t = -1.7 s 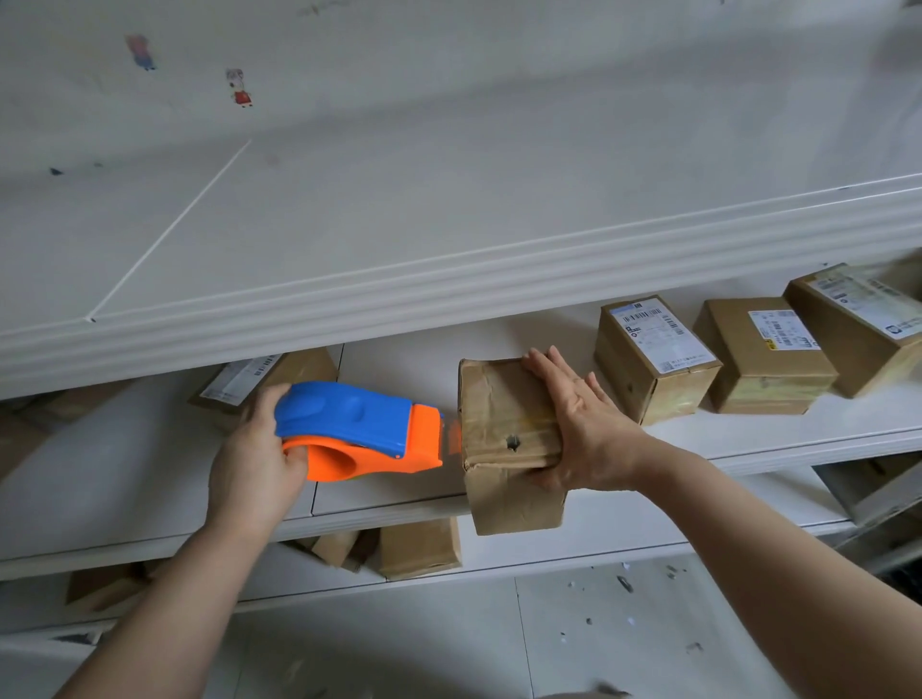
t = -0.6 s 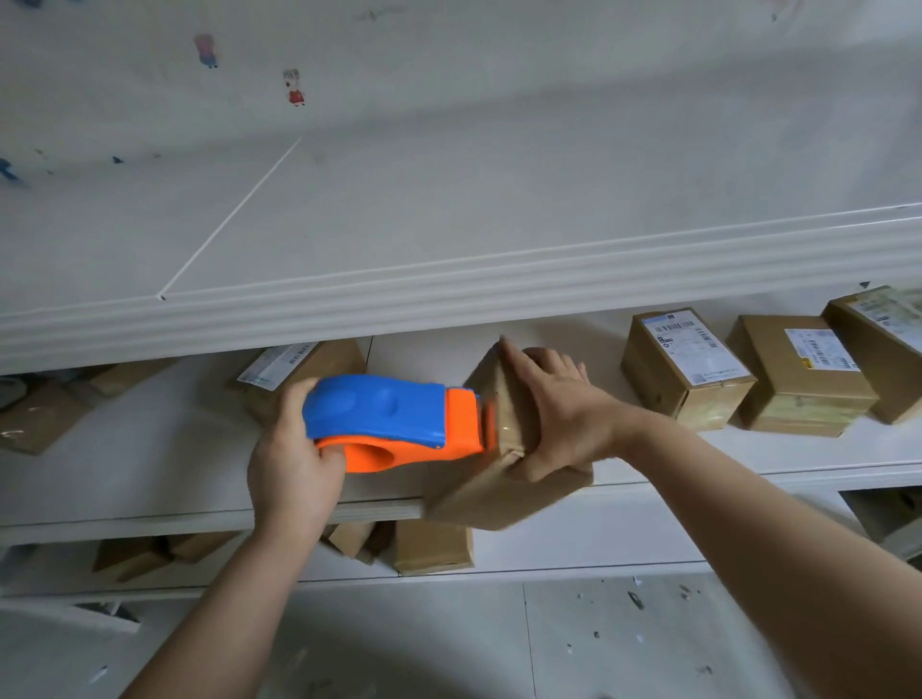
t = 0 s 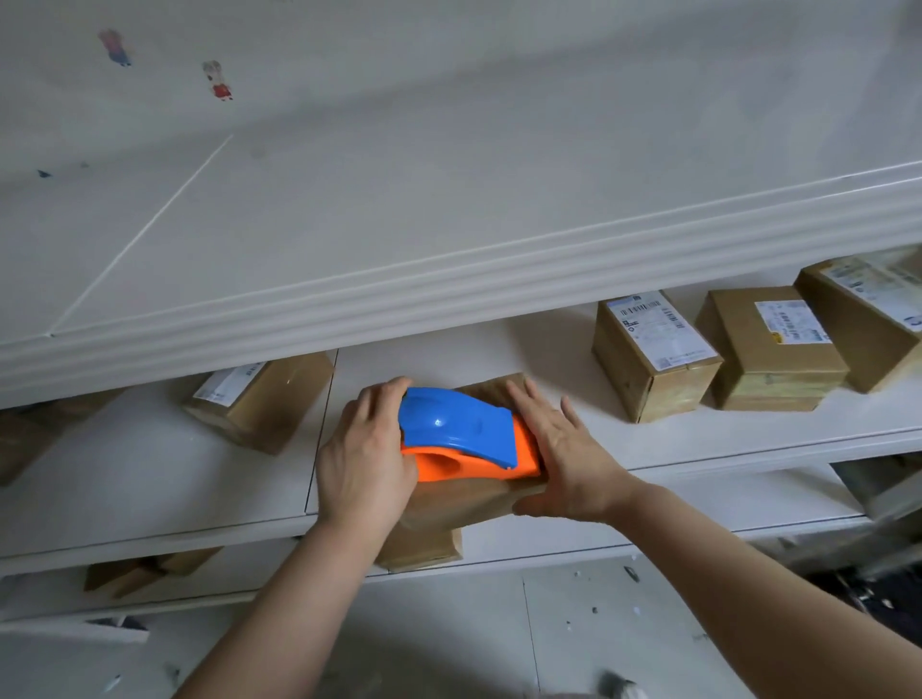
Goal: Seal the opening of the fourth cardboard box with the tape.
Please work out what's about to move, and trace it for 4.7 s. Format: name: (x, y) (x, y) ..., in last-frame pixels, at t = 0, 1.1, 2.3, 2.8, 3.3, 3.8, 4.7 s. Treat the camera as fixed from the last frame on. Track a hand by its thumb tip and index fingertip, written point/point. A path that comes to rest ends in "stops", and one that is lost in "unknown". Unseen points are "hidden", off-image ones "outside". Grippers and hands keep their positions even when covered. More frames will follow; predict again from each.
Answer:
blue and orange tape dispenser: (464, 435) (303, 438) (325, 468) (311, 460) (432, 429) (346, 427) (377, 420)
cardboard box with white label and yellowish tape: (468, 483) (466, 444) (480, 443) (454, 461) (478, 502) (497, 446) (498, 439)
left hand: (387, 462)/(404, 389) (242, 457)/(244, 404) (262, 489)/(259, 434) (243, 483)/(237, 427) (343, 435)/(350, 367) (277, 448)/(279, 379) (297, 443)/(298, 378)
right hand: (514, 505)/(513, 379) (509, 488)/(504, 383) (419, 512)/(384, 392) (415, 518)/(376, 388) (482, 527)/(467, 384) (526, 489)/(502, 363) (451, 500)/(458, 371)

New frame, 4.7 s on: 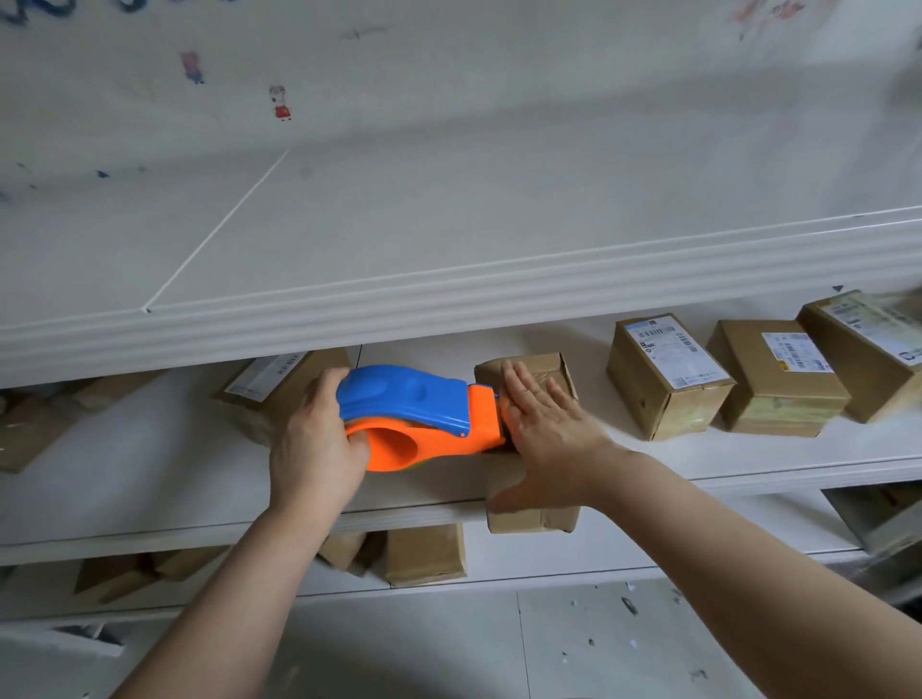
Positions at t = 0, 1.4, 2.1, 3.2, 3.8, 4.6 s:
blue and orange tape dispenser: (418, 417) (437, 426) (381, 439) (310, 446) (292, 447) (272, 456)
cardboard box with white label and yellowish tape: (529, 442) (433, 489) (405, 489) (462, 450) stops
left hand: (343, 433)/(348, 372) (369, 429)/(378, 380) (310, 445)/(315, 391) (247, 459)/(255, 406) (225, 461)/(230, 417) (209, 473)/(212, 434)
right hand: (486, 496)/(495, 376) (508, 501)/(521, 403) (447, 498)/(431, 404) (517, 487)/(498, 395) (480, 488)/(475, 403) (489, 494)/(480, 399)

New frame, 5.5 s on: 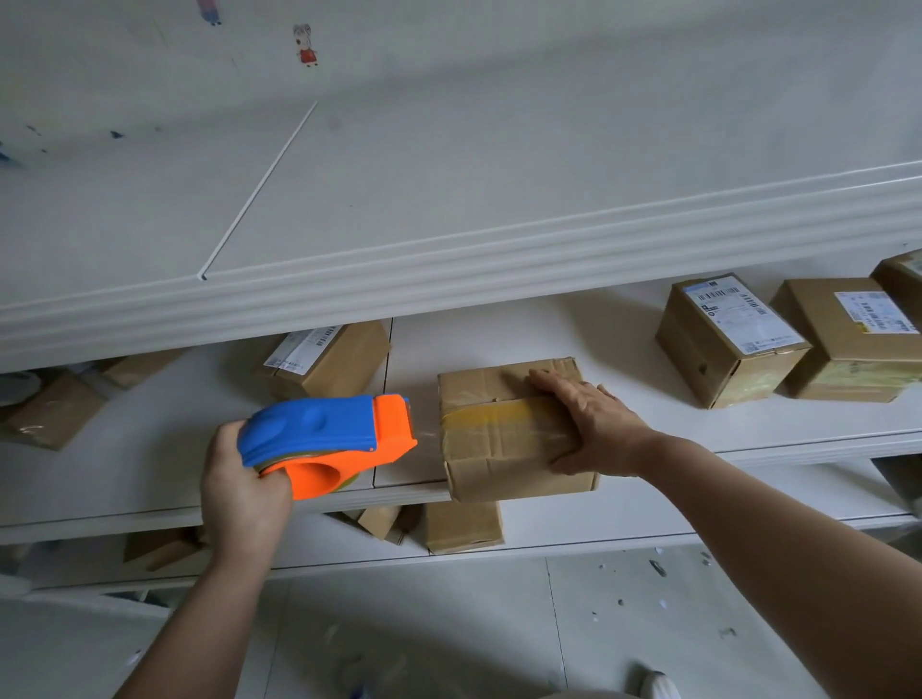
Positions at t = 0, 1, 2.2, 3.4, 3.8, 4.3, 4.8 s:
blue and orange tape dispenser: (326, 442) (309, 450) (337, 449) (420, 472) (414, 461) (421, 421) (447, 412)
cardboard box with white label and yellowish tape: (516, 429) (514, 431) (511, 430) (580, 430) (583, 432) (603, 427) (598, 427)
left hand: (271, 467)/(264, 427) (261, 478)/(250, 447) (270, 471)/(271, 427) (363, 475)/(389, 415) (368, 443)/(396, 406) (406, 436)/(391, 369) (418, 452)/(444, 400)
right hand: (551, 465)/(533, 370) (545, 412)/(531, 369) (468, 430)/(510, 374) (504, 448)/(493, 394) (506, 453)/(493, 396) (519, 431)/(513, 384) (533, 433)/(518, 379)

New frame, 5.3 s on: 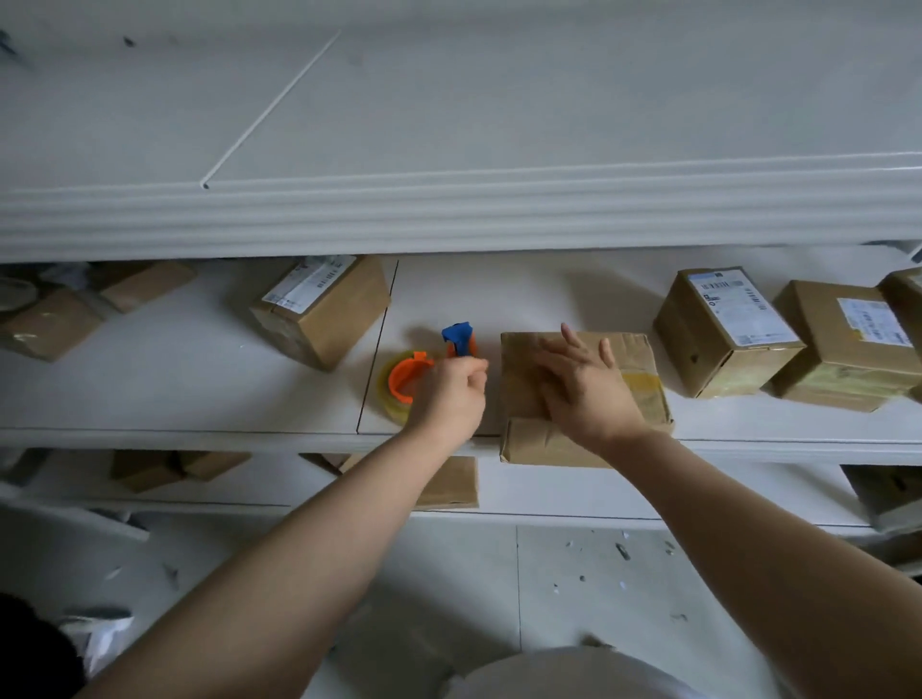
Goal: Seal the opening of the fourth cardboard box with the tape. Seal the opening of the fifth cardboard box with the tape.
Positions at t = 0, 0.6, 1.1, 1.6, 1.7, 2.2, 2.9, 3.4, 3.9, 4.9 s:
blue and orange tape dispenser: (421, 375) (421, 375) (421, 375) (421, 375) (421, 375) (421, 375) (422, 368) (380, 406) (398, 398) (397, 390)
cardboard box with white label and yellowish tape: (583, 398) (556, 401) (542, 383) (546, 360) (553, 357) (578, 343) (659, 331) stops
left hand: (482, 364)/(486, 353) (524, 396)/(504, 380) (522, 415)/(504, 381) (568, 420)/(552, 416) (562, 432)/(564, 422) (522, 386)/(503, 352) (437, 396)/(425, 373) (346, 441)/(357, 425) (382, 449)/(379, 397) (365, 426)/(368, 392)
right hand: (545, 378)/(526, 343) (628, 388)/(613, 389) (658, 359)/(646, 357) (627, 358)/(651, 362) (650, 363)/(669, 371) (656, 323)/(660, 295) (547, 382)/(560, 351) (473, 365)/(443, 382) (453, 367)/(445, 368) (507, 349)/(505, 354)

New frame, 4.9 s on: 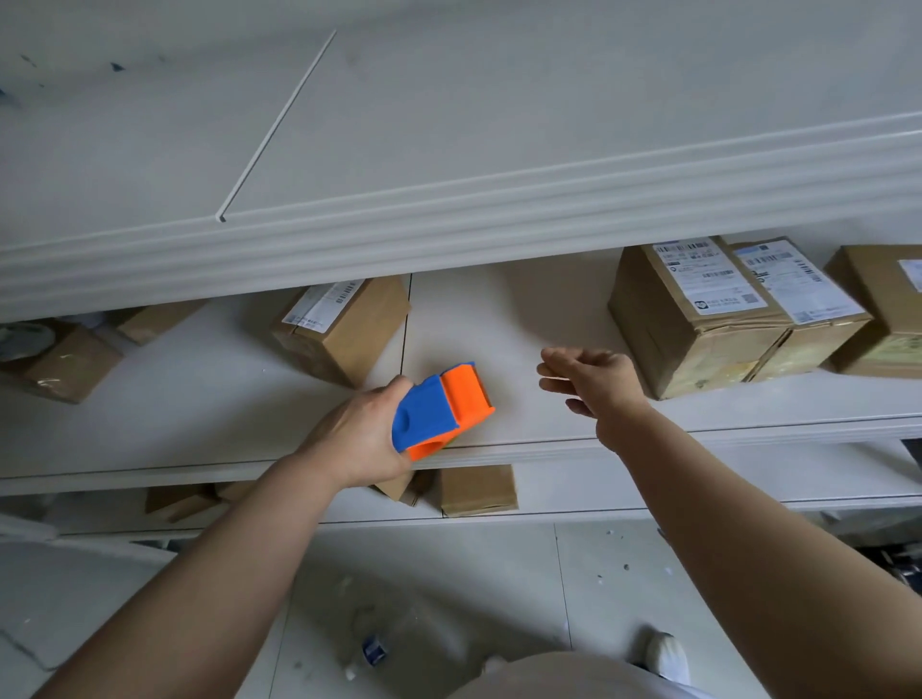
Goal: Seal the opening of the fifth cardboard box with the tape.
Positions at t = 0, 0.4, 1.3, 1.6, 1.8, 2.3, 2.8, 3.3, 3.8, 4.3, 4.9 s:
blue and orange tape dispenser: (439, 411) (456, 401) (394, 431) (365, 449) (345, 448) (270, 421) (244, 416) (236, 423) stops
narrow cardboard box with white label and small hole: (341, 326) (341, 326) (341, 326) (341, 326) (341, 326) (341, 326) (341, 326) (341, 326) (414, 333) (500, 360) (492, 385)
left hand: (405, 448)/(405, 411) (408, 433)/(419, 393) (380, 467)/(376, 399) (364, 479)/(336, 408) (341, 478)/(310, 416) (265, 449)/(245, 397) (248, 444)/(237, 395) (269, 390)/(240, 339) (355, 370)/(364, 332) (465, 365)/(453, 366) (443, 378)/(452, 397)
right hand: (547, 352)/(545, 358) (571, 359)/(563, 358) (514, 401)/(506, 392) (480, 416)/(475, 399) (460, 411)/(462, 397) (379, 412)/(377, 409) (373, 404)/(370, 404) (347, 387)/(346, 372) (428, 369)/(431, 343) (527, 379)/(531, 377) (549, 380)/(535, 377)

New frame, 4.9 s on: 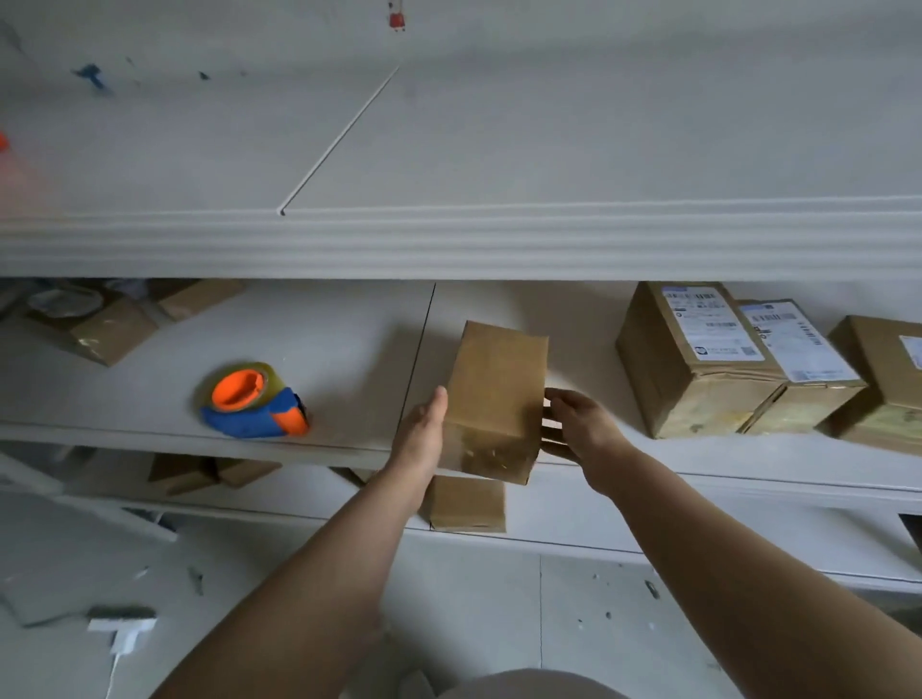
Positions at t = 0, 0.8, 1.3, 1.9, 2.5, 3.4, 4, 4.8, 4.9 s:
narrow cardboard box with white label and small hole: (494, 401) (490, 399) (491, 420) (491, 392) (480, 386) (499, 374) stops
left hand: (449, 385)/(455, 405) (435, 372)/(454, 412) (406, 390)/(439, 419) (428, 377)/(430, 404) (419, 414)/(419, 413) (448, 341)/(447, 356) (424, 358)/(424, 367) (229, 432)/(242, 392) (234, 429)/(244, 398)
right hand: (549, 402)/(536, 398) (543, 387)/(529, 387) (496, 423)/(571, 361) (575, 375)/(559, 385) (556, 376)/(534, 363) (524, 379)/(566, 329) (547, 433)/(536, 412) (335, 445)/(332, 434) (336, 445)/(337, 434)

